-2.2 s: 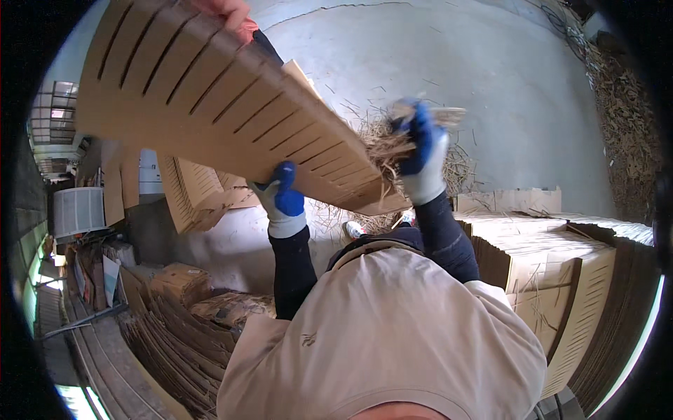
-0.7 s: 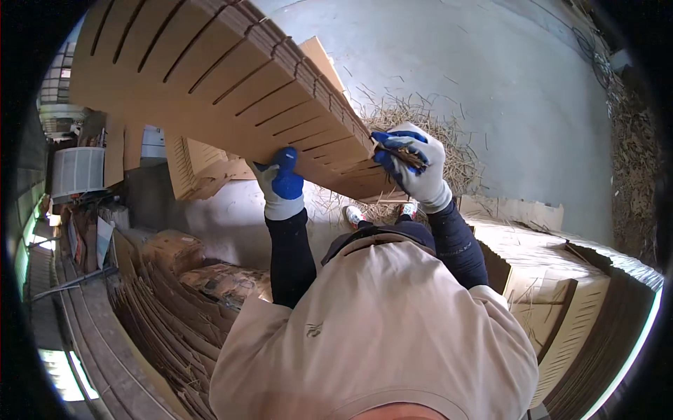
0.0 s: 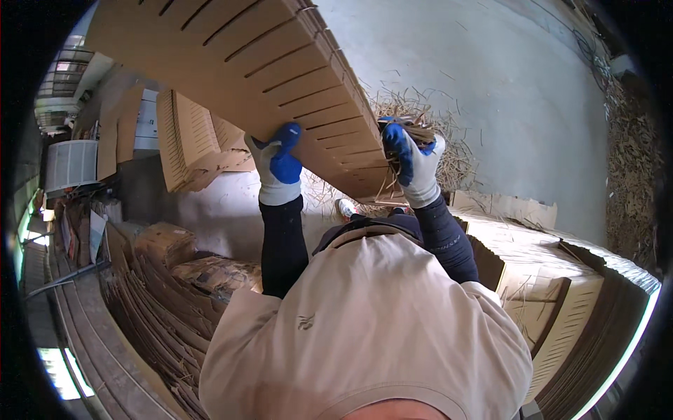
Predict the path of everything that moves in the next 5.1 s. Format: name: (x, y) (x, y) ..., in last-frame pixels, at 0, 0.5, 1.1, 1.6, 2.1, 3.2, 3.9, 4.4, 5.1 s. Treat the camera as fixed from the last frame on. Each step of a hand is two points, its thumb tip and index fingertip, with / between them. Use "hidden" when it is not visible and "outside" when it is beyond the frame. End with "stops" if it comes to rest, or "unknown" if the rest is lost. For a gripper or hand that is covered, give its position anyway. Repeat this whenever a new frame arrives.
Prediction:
stack of slotted cardboard sheets: (263, 71) (274, 77) (282, 73) (254, 83) (242, 76) (253, 77) (205, 107) (236, 73) (230, 89)
left hand: (278, 140)/(261, 110) (280, 116)/(275, 93) (283, 111)/(275, 88) (264, 119)/(257, 98) (266, 143)/(247, 104) (258, 136)/(255, 102) (219, 130)/(240, 102) (258, 143)/(247, 110) (248, 143)/(232, 114)
right hand: (393, 128)/(388, 124) (399, 136)/(401, 124) (417, 124)/(411, 117) (484, 111)/(475, 104) (383, 140)/(381, 112) (457, 102)/(443, 96) (379, 142)/(370, 120) (387, 137)/(385, 117) (457, 108)/(448, 94)

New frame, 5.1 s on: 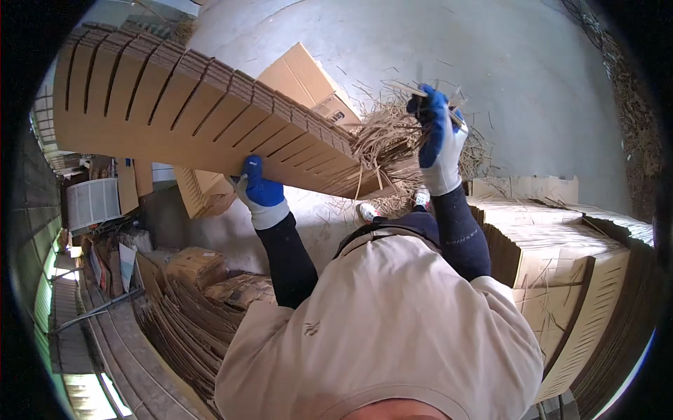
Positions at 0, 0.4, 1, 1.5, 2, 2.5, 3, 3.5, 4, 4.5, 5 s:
stack of slotted cardboard sheets: (221, 121) (210, 137) (208, 145) (251, 84) (196, 116) (215, 102) (251, 77) (258, 83) (257, 73) (222, 91) (219, 74)
left hand: (246, 167)/(228, 143) (251, 182)/(240, 147) (236, 174)/(219, 148) (259, 123)/(255, 107) (268, 166)/(249, 149) (277, 155)/(261, 137) (294, 138)/(280, 124) (285, 144)/(280, 126) (298, 129)/(288, 119) (277, 145)/(263, 132) (292, 132)/(273, 121)
right hand: (435, 97)/(426, 84) (365, 165)/(358, 124) (403, 140)/(420, 74) (338, 155)/(340, 113) (398, 89)/(388, 55) (335, 155)/(335, 105) (361, 111)/(362, 92) (368, 101)/(356, 95) (383, 97)/(382, 86) (389, 106)/(384, 83) (369, 119)/(355, 100)

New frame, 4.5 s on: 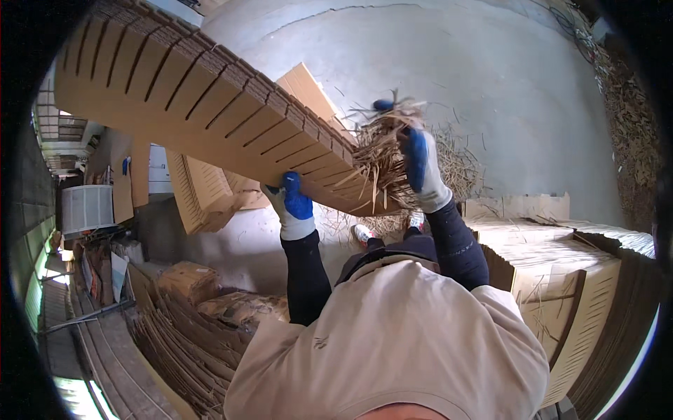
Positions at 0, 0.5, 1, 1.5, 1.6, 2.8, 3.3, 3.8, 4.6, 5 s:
stack of slotted cardboard sheets: (231, 113) (229, 95) (237, 81) (239, 91) (235, 90) (217, 123) (220, 129) (203, 146) (242, 127) (221, 148)
left hand: (285, 171)/(269, 157) (299, 159)/(279, 146) (301, 153)/(283, 142) (303, 155)/(290, 147) (302, 155)/(290, 148) (279, 180)/(263, 156) (278, 188)/(258, 170) (263, 197)/(244, 177) (278, 178)/(270, 164) (262, 185)/(259, 164)
right hand: (395, 139)/(389, 116) (376, 151)/(364, 133) (370, 125)/(364, 121) (370, 132)/(369, 129) (377, 133)/(375, 131) (354, 182)/(347, 146) (373, 157)/(367, 146) (398, 156)/(389, 110) (366, 165)/(364, 152) (427, 119)/(409, 110)

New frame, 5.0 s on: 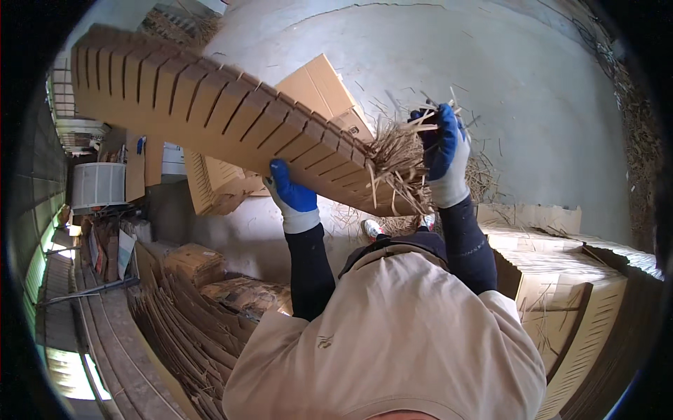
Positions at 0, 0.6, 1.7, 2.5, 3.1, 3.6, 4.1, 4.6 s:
stack of slotted cardboard sheets: (237, 124) (218, 121) (245, 116) (220, 143) (226, 127) (250, 117) (252, 122) (222, 136)
left hand: (274, 162)/(273, 142) (269, 163)/(258, 144) (287, 156)/(268, 137) (254, 176)/(245, 145) (264, 162)/(255, 146) (274, 143)/(269, 128) (266, 153)/(262, 132) (236, 166)/(239, 130)
right hand: (444, 110)/(427, 100) (366, 174)/(366, 127) (405, 143)/(395, 133) (395, 193)/(403, 120) (378, 148)/(377, 145) (386, 148)/(388, 140) (447, 117)/(431, 115) (380, 196)/(390, 115)

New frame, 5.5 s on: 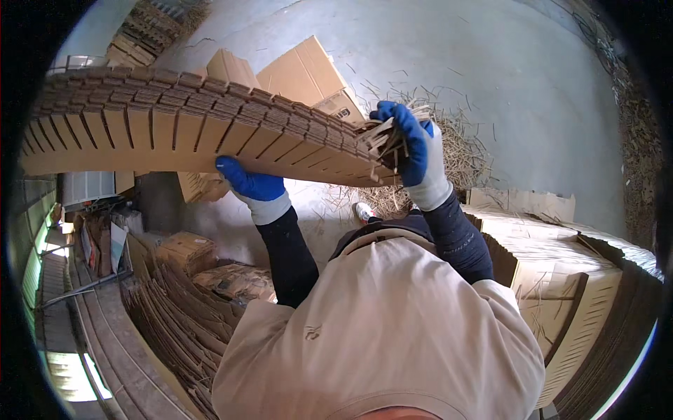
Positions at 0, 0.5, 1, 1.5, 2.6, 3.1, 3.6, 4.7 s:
stack of slotted cardboard sheets: (210, 131) (216, 133) (217, 118) (207, 120) (200, 83) (205, 88) (211, 92) (286, 20)
left hand: (215, 164)/(218, 125) (218, 160)/(219, 128) (235, 148)/(231, 119) (210, 148)/(212, 115) (289, 149)/(268, 128) (287, 151)/(259, 130) (275, 159)/(264, 139) (323, 77)/(314, 68)
right hand: (403, 106)/(381, 108) (456, 94)/(444, 81) (390, 132)/(382, 117) (363, 181)/(375, 98) (341, 159)/(356, 92) (358, 135)/(353, 113) (377, 118)/(367, 109) (422, 130)/(439, 98)

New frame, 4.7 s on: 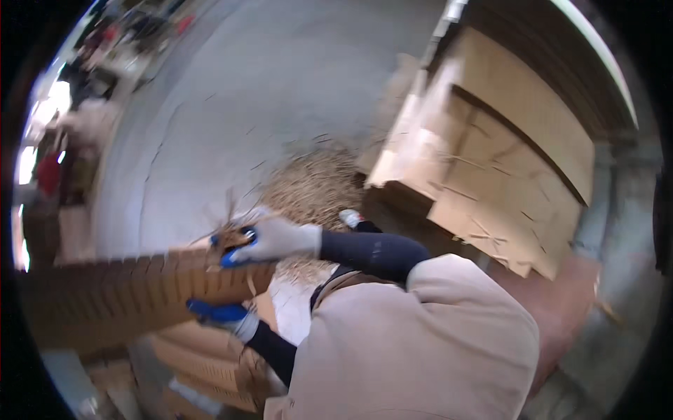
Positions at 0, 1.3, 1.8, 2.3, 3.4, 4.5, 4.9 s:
stack of slotted cardboard sheets: (147, 294) (174, 352) (175, 342) (183, 350) (187, 363) (202, 374) (194, 365)
left hand: (190, 294)/(186, 288) (223, 331)/(213, 332) (226, 330)/(212, 332) (235, 336)/(223, 339) (233, 358)/(214, 346) (231, 378)/(210, 360) (229, 365)/(209, 355)
right hand: (232, 264)/(218, 236) (229, 288)/(220, 278) (234, 266)/(229, 266) (243, 206)/(232, 206) (250, 289)/(217, 266) (248, 286)/(244, 288) (256, 273)/(246, 274)

